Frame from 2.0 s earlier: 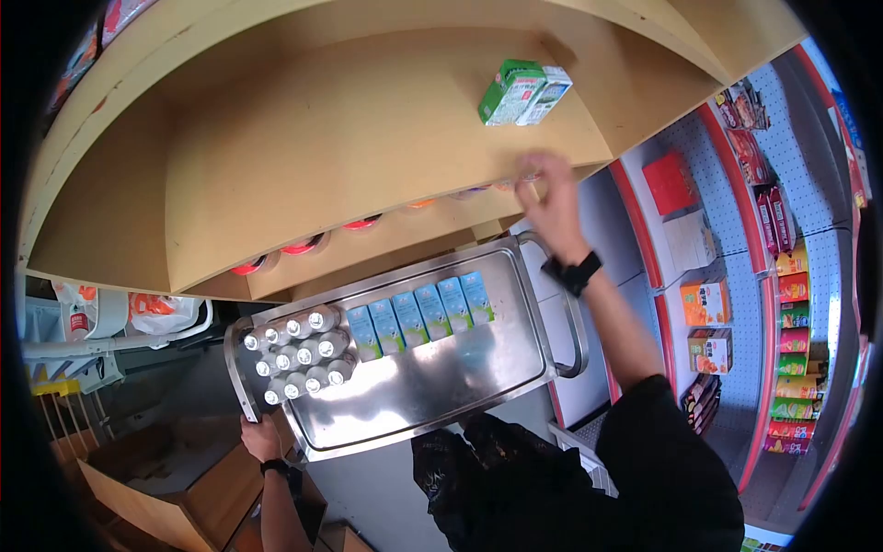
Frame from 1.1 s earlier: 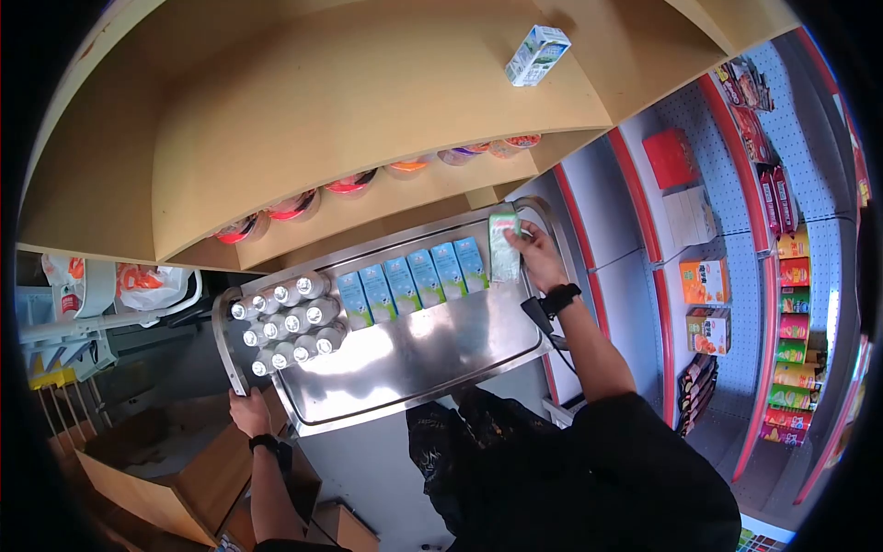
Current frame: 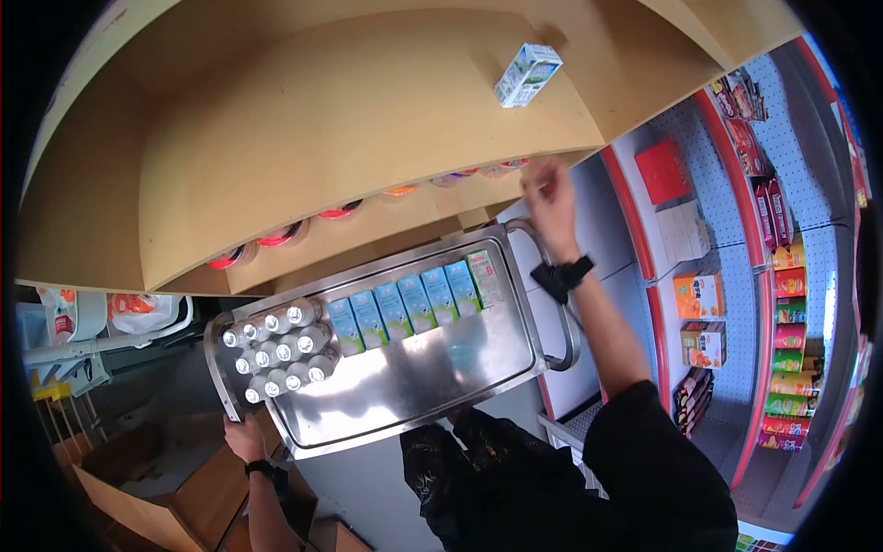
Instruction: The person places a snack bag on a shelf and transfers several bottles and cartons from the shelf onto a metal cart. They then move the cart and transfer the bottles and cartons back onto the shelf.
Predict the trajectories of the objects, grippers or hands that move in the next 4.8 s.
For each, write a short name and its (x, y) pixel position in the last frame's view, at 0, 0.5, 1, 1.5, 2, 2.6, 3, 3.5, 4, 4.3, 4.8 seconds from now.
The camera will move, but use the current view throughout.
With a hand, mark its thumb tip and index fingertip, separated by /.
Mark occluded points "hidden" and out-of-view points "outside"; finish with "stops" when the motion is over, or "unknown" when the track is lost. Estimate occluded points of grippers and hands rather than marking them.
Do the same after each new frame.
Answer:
white and blue drink carton: (528, 76) (535, 138) (514, 257) (503, 268) (503, 265) (506, 272) stops
steel cart: (393, 345) (393, 345) (393, 345) (393, 345) (393, 345) (371, 350) (363, 348) (363, 347) (387, 346) (388, 342) (386, 335)
left hand: (244, 415)/(229, 413) (246, 415)/(231, 414) (245, 415)/(229, 413) (245, 414)/(230, 413) (246, 414)/(228, 413) (245, 416)/(237, 419) (246, 418)/(238, 418) (245, 418)/(239, 417) (246, 413)/(239, 414) (245, 413)/(237, 415) (304, 480)/(304, 475)
right hand: (524, 181)/(539, 164) (527, 147)/(536, 122) (507, 270)/(525, 251) (505, 274)/(512, 261) (507, 276)/(519, 261) (339, 283)/(333, 267) (287, 311)/(282, 294) (220, 299)/(220, 287) (496, 326)/(505, 306) (546, 346)/(572, 313) (515, 456)/(518, 454)

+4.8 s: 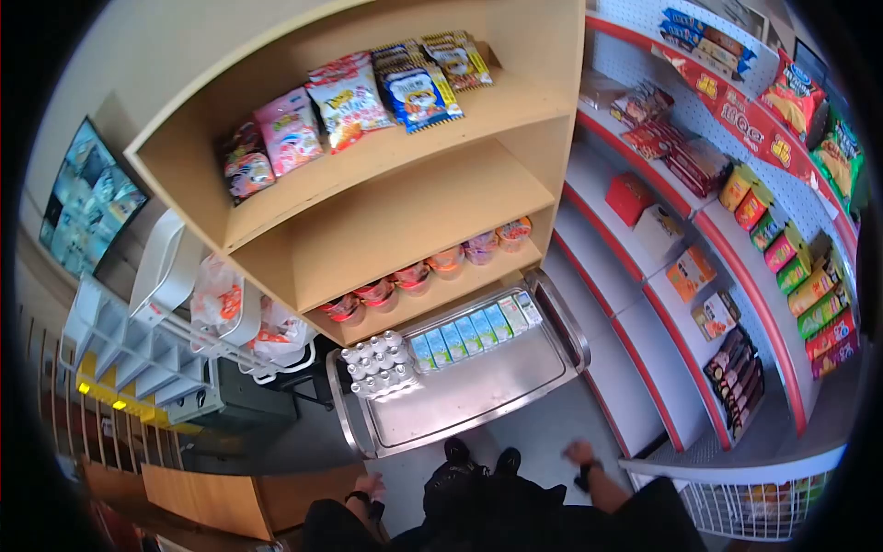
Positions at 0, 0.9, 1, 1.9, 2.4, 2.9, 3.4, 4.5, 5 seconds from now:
pack of white bottles: (384, 381) (384, 381) (384, 381) (380, 384) (401, 399) (351, 272) (315, 253) (297, 266) (297, 266)
left hand: (381, 477)/(382, 478) (365, 474)/(366, 470) (363, 494)/(365, 492) outside (420, 536)/(425, 536) (398, 507)/(399, 505) (420, 528)/(426, 526) (355, 415)/(348, 418) (354, 418)/(351, 424)
right hand: (561, 451)/(566, 452) (503, 400)/(507, 393) (466, 390)/(470, 386) (398, 389)/(391, 370) (416, 404)/(415, 390) (366, 279)/(367, 264) (305, 253)/(317, 236) (278, 247)/(300, 241) (376, 351)/(372, 341)

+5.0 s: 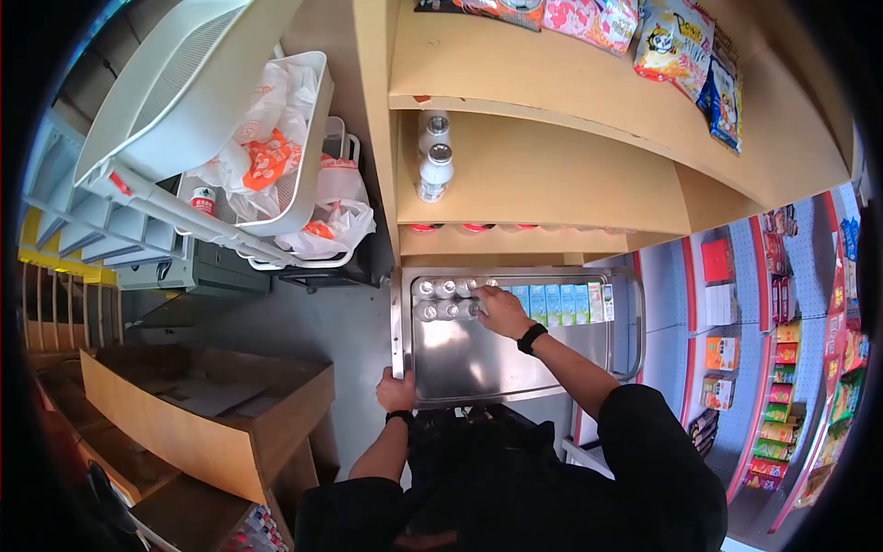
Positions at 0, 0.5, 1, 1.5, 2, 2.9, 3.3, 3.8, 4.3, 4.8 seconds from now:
pack of white bottles: (455, 309) (446, 320) (464, 361) (527, 180) (483, 171) (478, 161) stops
pack of white bottles: (457, 288) (457, 288) (457, 288) (457, 288) (457, 288) (457, 288) (457, 288) (457, 288) (448, 294) (555, 307)
right hand: (480, 308)/(476, 292) (470, 329)/(460, 311) (478, 373)/(477, 354) (536, 177)/(541, 166) (480, 140)/(491, 137) (474, 135)/(487, 126) (470, 129)/(492, 127) (475, 294)/(473, 272) (467, 304)/(458, 290) (565, 328)/(565, 307)

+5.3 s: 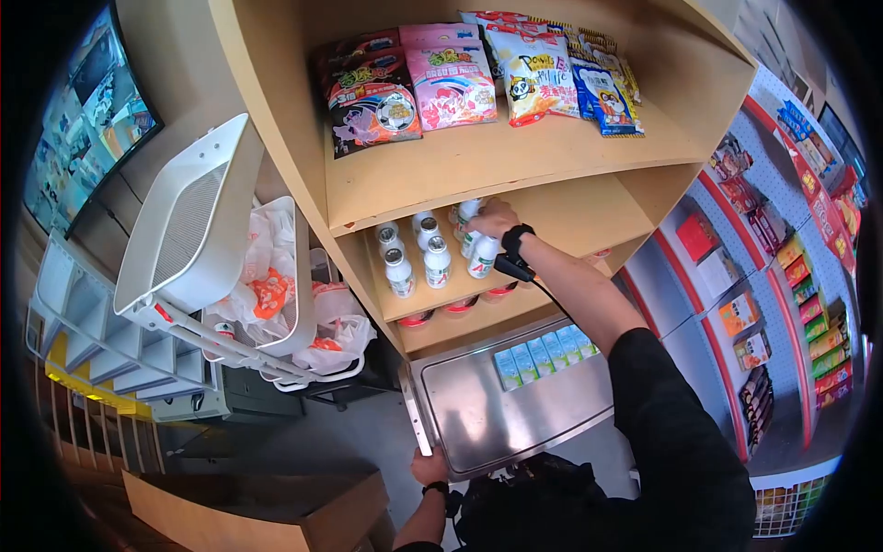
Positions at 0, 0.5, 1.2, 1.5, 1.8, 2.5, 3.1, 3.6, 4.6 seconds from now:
light blue milk carton: (508, 368) (508, 368) (508, 368) (508, 368) (508, 368) (508, 368) (508, 368) (502, 368) (526, 362)
left hand: (435, 447)/(427, 450) (436, 449)/(429, 452) (435, 447)/(428, 450) (436, 448)/(429, 450) (435, 448)/(431, 451) (483, 420)/(465, 404) (519, 380)/(496, 382) (516, 378)/(491, 383) (479, 403)/(463, 401)
right hand: (466, 228)/(480, 220) (459, 225)/(467, 219) (458, 228)/(463, 227) (454, 226)/(465, 233) (479, 217)/(482, 228) (654, 337)/(656, 328) (648, 349)/(652, 332) (588, 378)/(583, 368) (528, 370)/(520, 356)

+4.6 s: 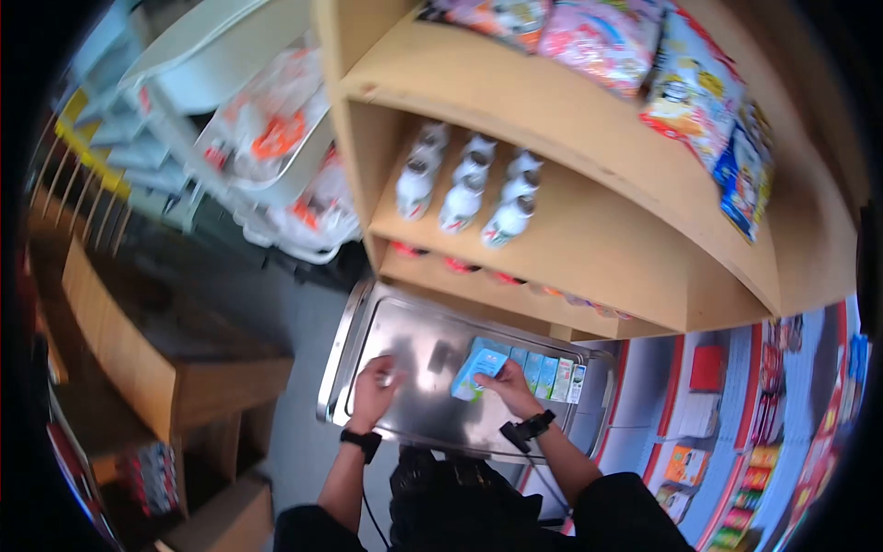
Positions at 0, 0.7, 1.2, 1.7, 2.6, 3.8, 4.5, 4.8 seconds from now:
light blue milk carton: (480, 368) (561, 220) (560, 212) stops
light blue milk carton: (517, 359) (517, 359) (517, 359) (517, 359) (517, 359) (472, 389) (596, 272) (587, 225)
left hand: (407, 375)/(394, 361) (347, 356)/(333, 354) stops
right hand: (476, 377)/(479, 358) (556, 222)/(563, 204) (547, 229)/(553, 205) (548, 231)/(556, 206) (505, 365)/(509, 344) (472, 399)/(474, 378) (588, 286)/(600, 261) (583, 235)/(593, 209)

